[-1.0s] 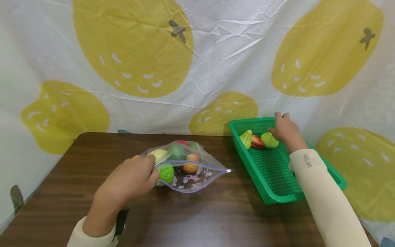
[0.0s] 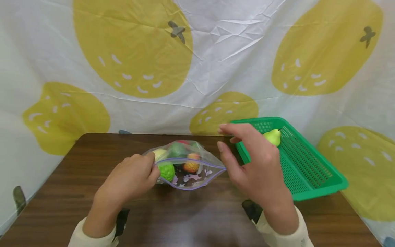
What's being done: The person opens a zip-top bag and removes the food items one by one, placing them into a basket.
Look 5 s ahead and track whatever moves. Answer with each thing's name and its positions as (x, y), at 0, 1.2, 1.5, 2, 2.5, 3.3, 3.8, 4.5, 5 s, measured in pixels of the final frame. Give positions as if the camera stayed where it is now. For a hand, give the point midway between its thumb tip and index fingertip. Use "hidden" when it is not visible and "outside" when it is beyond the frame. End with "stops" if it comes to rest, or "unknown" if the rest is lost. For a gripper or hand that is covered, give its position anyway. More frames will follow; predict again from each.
clear zip-top bag with purple seal: (184, 165) (186, 153) (187, 152) (184, 155) (183, 155) (184, 152) (164, 151) (174, 153) (173, 152)
bumpy bright green custard apple: (165, 171) (165, 171) (165, 171) (170, 171) (170, 170) (172, 160) (180, 155) (238, 124) (256, 109)
left hand: (152, 168) (154, 164) (157, 163) (160, 168) (159, 168) (151, 158) (146, 151) (138, 143) (135, 141)
right hand: (216, 135) (168, 165) (168, 163) (163, 170) (165, 167) (171, 159) (179, 152) (229, 125) (250, 112)

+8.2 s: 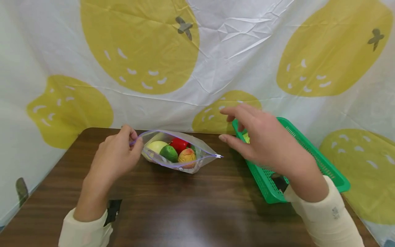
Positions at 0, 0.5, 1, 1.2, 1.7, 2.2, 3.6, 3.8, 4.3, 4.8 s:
wrinkled orange-red fruit: (187, 158) (187, 158) (187, 158) (187, 159) (186, 161) (185, 162) (182, 163) (184, 163) (188, 165) (192, 165)
left hand: (139, 139) (141, 141) (148, 145) (149, 145) (148, 148) (150, 151) (146, 149) stops
right hand: (218, 126) (183, 155) (178, 160) (176, 158) (180, 158) (181, 158) (180, 159) (181, 160) (184, 162) (187, 161)

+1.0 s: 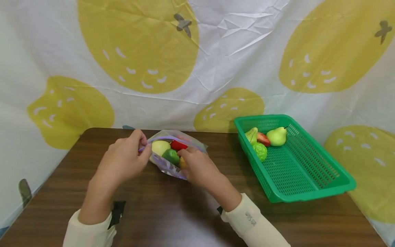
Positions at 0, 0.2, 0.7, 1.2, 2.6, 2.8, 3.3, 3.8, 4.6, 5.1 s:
clear zip-top bag with purple seal: (173, 152) (174, 151) (177, 153) (179, 156) (176, 154) (175, 153) (173, 154) (170, 153) (176, 155) (181, 156)
wrinkled orange-red fruit: (183, 163) (184, 162) (184, 162) (185, 162) (181, 163) (182, 163) (186, 165) (188, 166) (213, 156) (243, 140)
right hand: (179, 159) (177, 157) (181, 157) (183, 157) (180, 159) (182, 160) (184, 162) (188, 161) (210, 152) (237, 139)

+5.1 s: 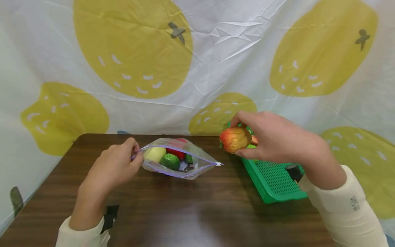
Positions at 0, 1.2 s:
wrinkled orange-red fruit: (235, 140) (265, 145)
right hand: (231, 141) (256, 140)

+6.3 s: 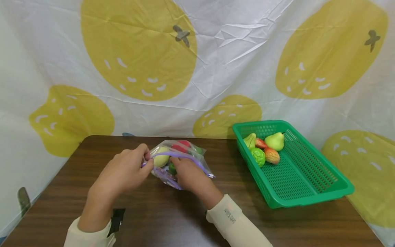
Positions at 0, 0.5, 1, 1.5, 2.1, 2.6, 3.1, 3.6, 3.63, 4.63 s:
dark green lime: (173, 167) (173, 164) (175, 161) (177, 163) (180, 166) (190, 161) (203, 153) (246, 128) (248, 127) (282, 141)
right hand: (173, 166) (173, 162) (175, 158) (176, 159) (177, 162) (186, 159) (199, 150) (235, 132) (238, 131) (273, 131)

